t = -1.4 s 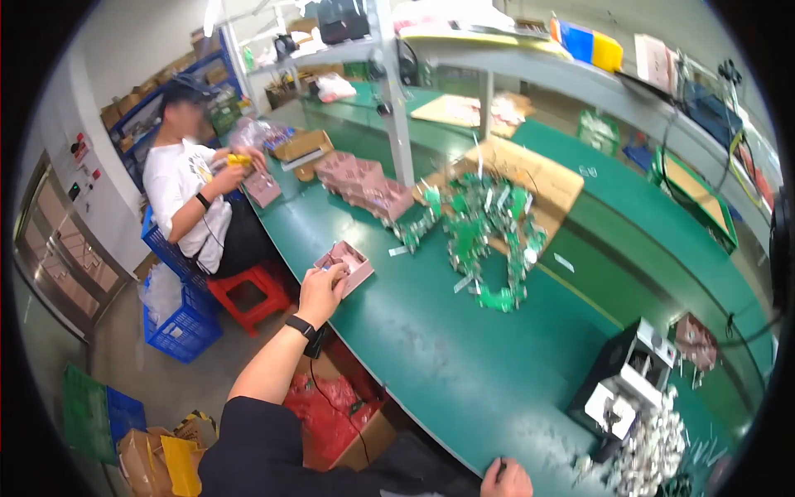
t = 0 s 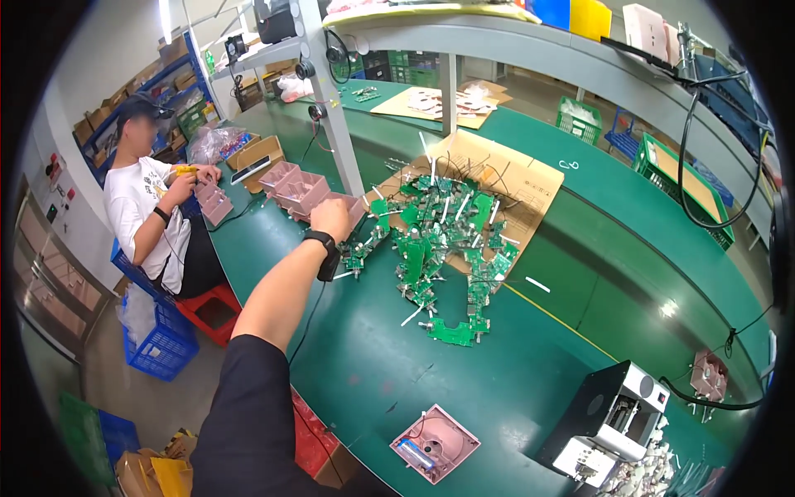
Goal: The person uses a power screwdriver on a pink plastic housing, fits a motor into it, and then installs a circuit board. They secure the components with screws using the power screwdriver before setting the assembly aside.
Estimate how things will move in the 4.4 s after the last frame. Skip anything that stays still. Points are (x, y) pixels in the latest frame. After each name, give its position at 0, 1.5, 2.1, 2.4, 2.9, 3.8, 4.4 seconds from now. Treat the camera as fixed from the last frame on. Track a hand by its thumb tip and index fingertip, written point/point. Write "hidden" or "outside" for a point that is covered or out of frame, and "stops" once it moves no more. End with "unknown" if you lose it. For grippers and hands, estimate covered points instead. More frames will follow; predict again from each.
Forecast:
pink plastic housing with battery: (347, 212) (389, 407) (467, 473) (462, 471) (468, 488) stops
green circuit board: (452, 332) (452, 332) (452, 332) (452, 332) (452, 332) (414, 398) outside
left hand: (346, 214)/(346, 213) (411, 429)/(411, 424) outside outside (430, 356)/(431, 340) (410, 410)/(425, 365) outside/(474, 470)
right hand: outside (460, 467)/(493, 443) outside outside outside outside outside

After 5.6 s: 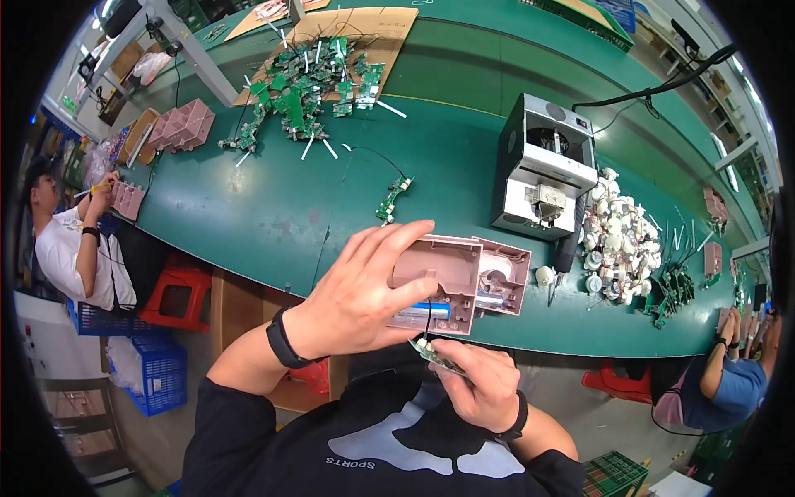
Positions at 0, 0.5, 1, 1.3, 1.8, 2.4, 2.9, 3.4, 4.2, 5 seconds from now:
pink plastic housing with battery: (498, 277) (498, 277) (498, 277) (498, 277) (498, 277) (498, 277) (498, 277) (498, 284) (524, 304) (517, 298)
pink plastic housing with battery: (432, 285) (401, 278) (365, 284) (406, 268) (421, 255) (412, 246) stops
green circuit board: (436, 355) (398, 357) (361, 358) (405, 323) (412, 314) (435, 315) stops
green circuit board: (394, 199) (394, 199) (394, 199) (394, 199) (394, 199) (417, 190) (496, 374) (459, 420) (456, 421) (494, 371)
left hand: (409, 324)/(436, 280) (377, 326)/(390, 300) (345, 326)/(359, 302) (381, 302)/(400, 282) (397, 289)/(410, 263) (403, 205)/(397, 196) (464, 381)/(484, 354) (465, 309)/(520, 254) (474, 333)/(541, 279) (462, 340)/(507, 325)
right hand: (439, 370)/(436, 345) (460, 361)/(459, 343) (405, 347)/(400, 327) (411, 343)/(418, 329) (416, 351)/(425, 328) (468, 350)/(489, 327) (480, 381)/(493, 357) (448, 417)/(446, 402) (442, 421)/(441, 405) (508, 362)/(510, 345)

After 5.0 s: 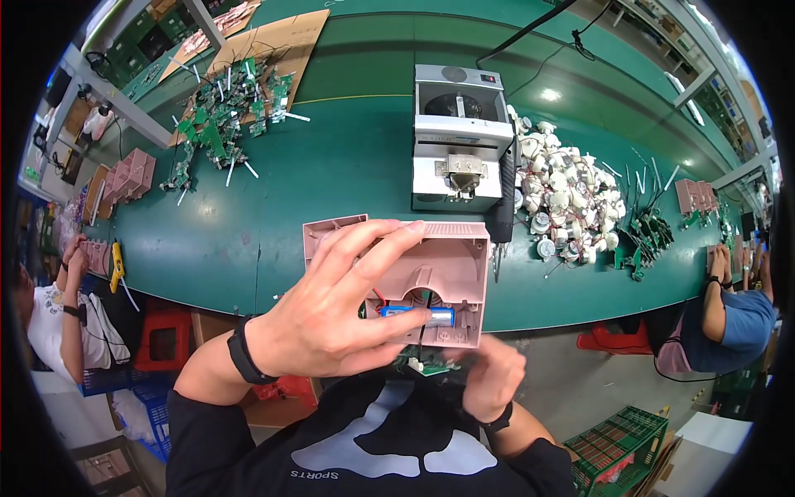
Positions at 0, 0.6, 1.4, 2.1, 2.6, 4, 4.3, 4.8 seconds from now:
pink plastic housing with battery: (431, 283) (431, 260) (407, 249) stops
green circuit board: (429, 364) (419, 317) (405, 304) stops
small white motor with wires: hidden hidden hidden hidden hidden (516, 295) (546, 318) (478, 336)
small white motor with wires: (483, 250) (483, 250) (483, 250) (483, 250) (483, 250) (486, 285) (468, 354) (447, 342)
left hand: (386, 335)/(423, 314) (404, 307)/(425, 284) (388, 289)/(400, 258) (413, 397)/(421, 370) (440, 404)/(444, 384) (473, 264)/(504, 268) (483, 321)/(503, 327) (475, 349)/(489, 322)
right hand: (452, 351)/(451, 331) (439, 321)/(435, 321) (477, 282)/(480, 270) (548, 254)/(554, 230) (552, 255)/(557, 237) (512, 295)/(517, 266) (524, 319)/(547, 295) (500, 344)/(505, 323)

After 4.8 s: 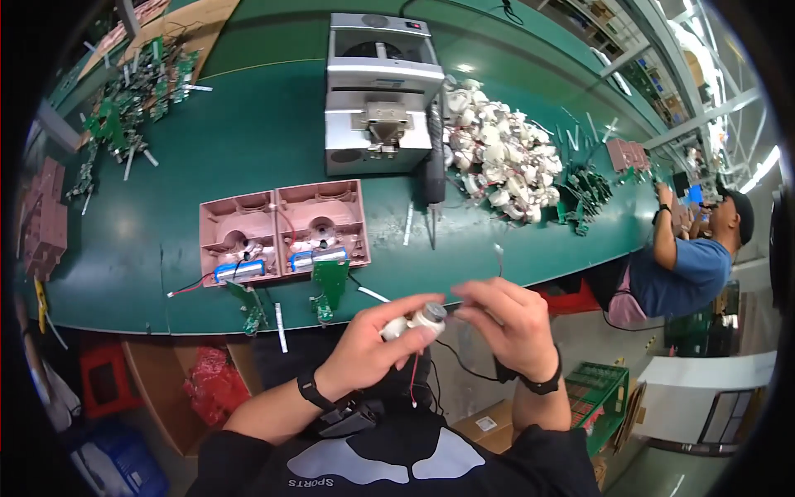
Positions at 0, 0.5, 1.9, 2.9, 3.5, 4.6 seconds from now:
green circuit board: (328, 286) (328, 286) (353, 284) (353, 282) (352, 282) (330, 297)
small white motor with wires: (430, 317) hidden (328, 238) (329, 237) stops
small white motor with wires: (394, 329) hidden hidden hidden hidden (306, 381)
left hand: (429, 332)/(439, 300) (400, 377)/(400, 357) (336, 337)/(344, 300) (339, 329)/(333, 292) (326, 337)/(336, 295) (314, 392)/(307, 364)
right hand: (457, 322)/(461, 297) (400, 366)/(399, 345) (368, 252)/(338, 231) (376, 246)/(338, 232) (382, 263)/(341, 243) (327, 345)/(303, 336)

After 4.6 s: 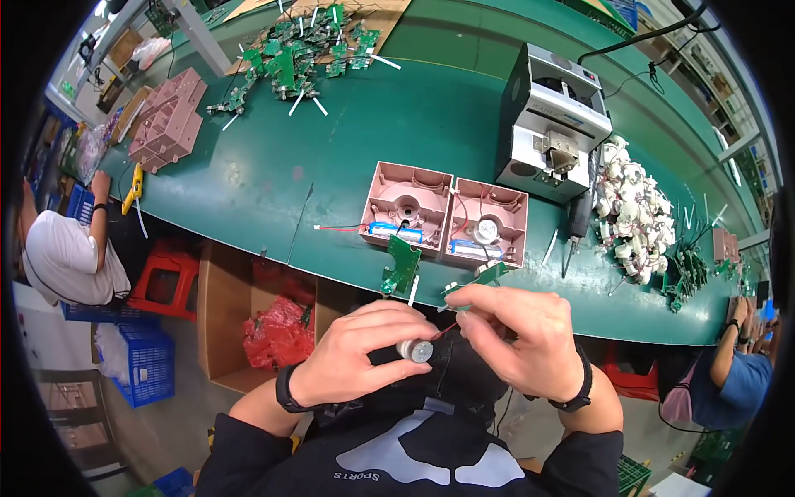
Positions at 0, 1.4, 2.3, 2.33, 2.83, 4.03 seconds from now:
small white motor with wires: (416, 350) (404, 213) (409, 210) stops
black power screwdriver: (581, 205) (581, 205) (581, 205) (581, 205) (581, 205) (661, 199)
left hand: (417, 363)/(428, 334) (401, 237)/(405, 205) (400, 226)/(415, 181) (398, 227)/(412, 180) (395, 206)/(420, 156) (411, 230)/(433, 179)
right hand: (466, 317)/(454, 300) (390, 344)/(399, 300) (391, 349)/(401, 307) (392, 350)/(401, 308) (583, 224)/(605, 199) (657, 191)/(666, 173)

